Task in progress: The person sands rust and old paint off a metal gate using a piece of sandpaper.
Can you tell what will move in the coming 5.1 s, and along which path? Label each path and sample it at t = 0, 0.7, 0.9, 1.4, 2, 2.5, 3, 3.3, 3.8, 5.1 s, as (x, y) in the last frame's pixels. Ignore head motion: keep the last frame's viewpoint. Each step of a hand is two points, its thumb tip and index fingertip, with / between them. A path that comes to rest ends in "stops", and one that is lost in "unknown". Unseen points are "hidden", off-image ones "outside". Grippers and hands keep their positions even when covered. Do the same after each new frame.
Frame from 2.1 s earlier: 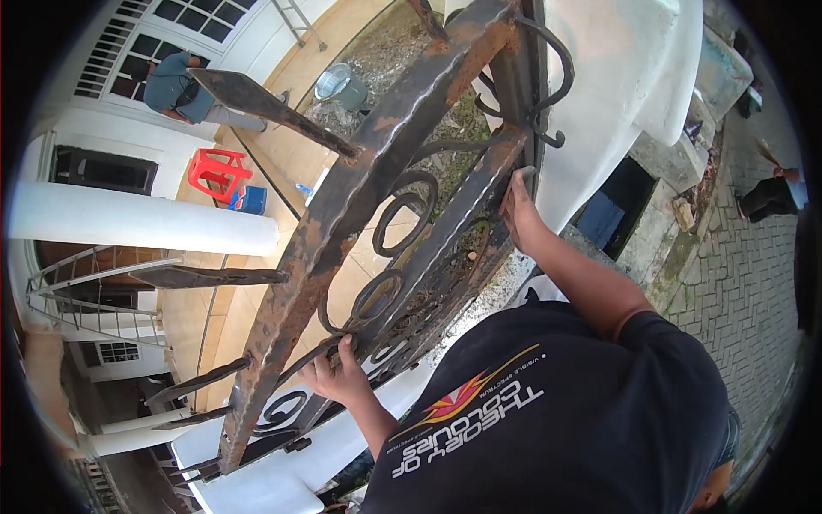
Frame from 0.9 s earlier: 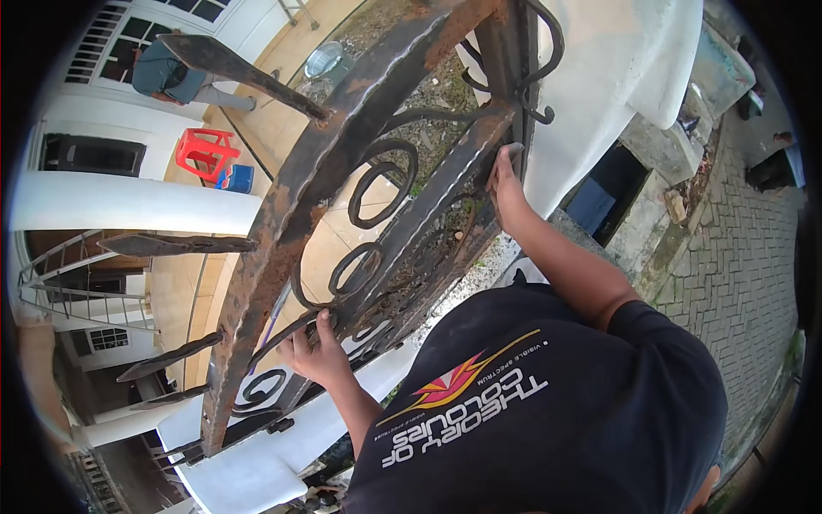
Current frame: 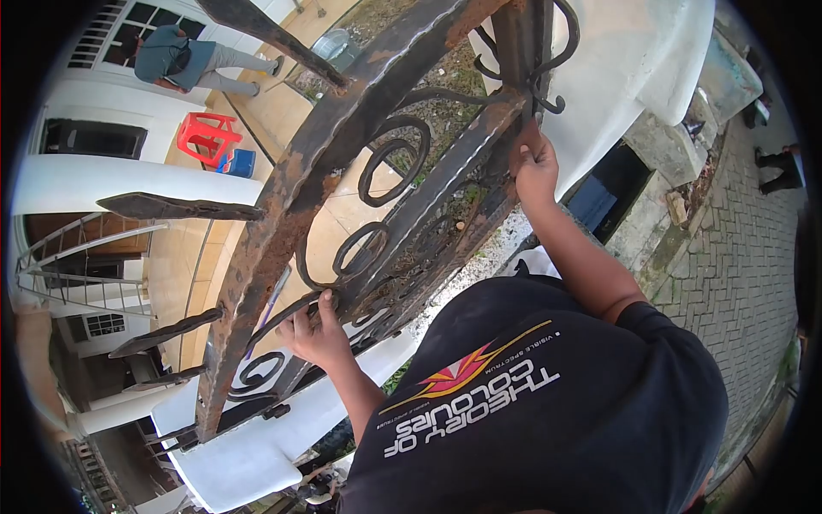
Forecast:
folded piece of sandpaper: (527, 139) (487, 140) (434, 202) (468, 127) (403, 227) (409, 197) (449, 139) (416, 219) (335, 44) (287, 190)
right hand: (516, 148)/(516, 140) (499, 163)/(490, 134) (460, 217)/(428, 200) (441, 208)/(444, 144) (433, 279)/(399, 225) (441, 242)/(414, 193) (451, 198)/(432, 159) (443, 220)/(417, 211) (390, 116)/(351, 42) (314, 220)/(278, 180)

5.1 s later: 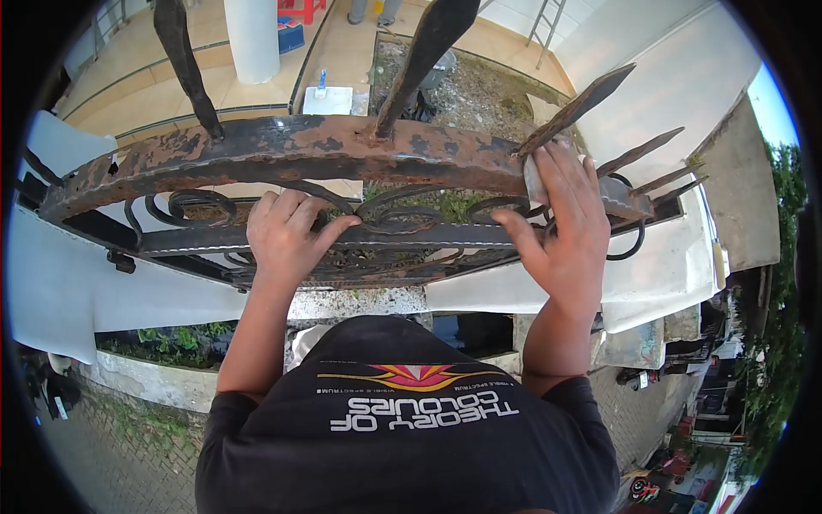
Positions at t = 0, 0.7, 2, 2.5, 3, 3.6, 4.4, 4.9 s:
folded piece of sandpaper: (539, 173) (537, 144) (394, 108) (380, 114) (465, 113) (176, 155) (193, 295) (123, 245)
left hand: (350, 218)/(321, 209) (350, 219)/(322, 207) (313, 296)/(312, 261) (215, 310)/(181, 293) (151, 292)/(146, 290) (160, 295)/(156, 290) (213, 306)/(195, 257) (134, 250)/(124, 248)
right hand: (522, 201)/(544, 164) (538, 187)/(542, 159) (353, 198)/(429, 127) (332, 189)/(392, 110) (471, 142)/(487, 117) (173, 191)/(189, 148) (210, 305)/(190, 293) (268, 295)/(267, 276)

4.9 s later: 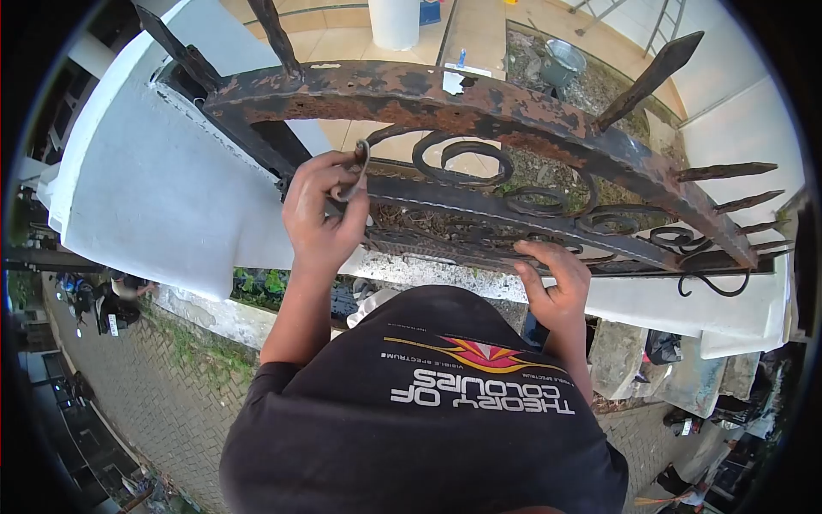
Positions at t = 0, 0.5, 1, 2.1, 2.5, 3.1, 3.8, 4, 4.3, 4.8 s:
folded piece of sandpaper: (352, 173) (333, 145) (363, 143) (340, 168) (374, 195) (418, 197) (260, 145) (261, 145) (227, 103) (220, 112)
left hand: (367, 182)/(356, 178) (357, 156)/(354, 139) (358, 128)/(368, 128) (374, 188)/(361, 159) (395, 216)/(392, 192) (437, 216)/(437, 198) (291, 149)/(269, 126) (293, 154)/(270, 129) (275, 114)/(234, 90) (267, 108)/(223, 86)
right hand: (517, 263)/(524, 247) (537, 291)/(542, 281) (535, 293)/(539, 282) (518, 296)/(520, 284) (521, 295)/(524, 281) (522, 303)/(528, 290) (583, 228)/(579, 210) (533, 94)/(533, 53) (500, 94)/(504, 66) (474, 99)/(513, 69)

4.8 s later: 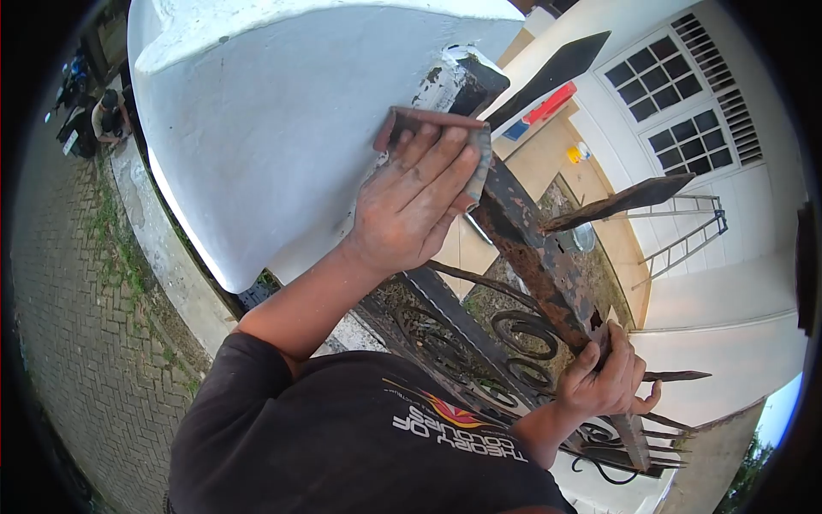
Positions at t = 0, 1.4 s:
folded piece of sandpaper: (437, 148) (413, 198)
left hand: (470, 194)/(483, 146) (427, 247)/(445, 212)

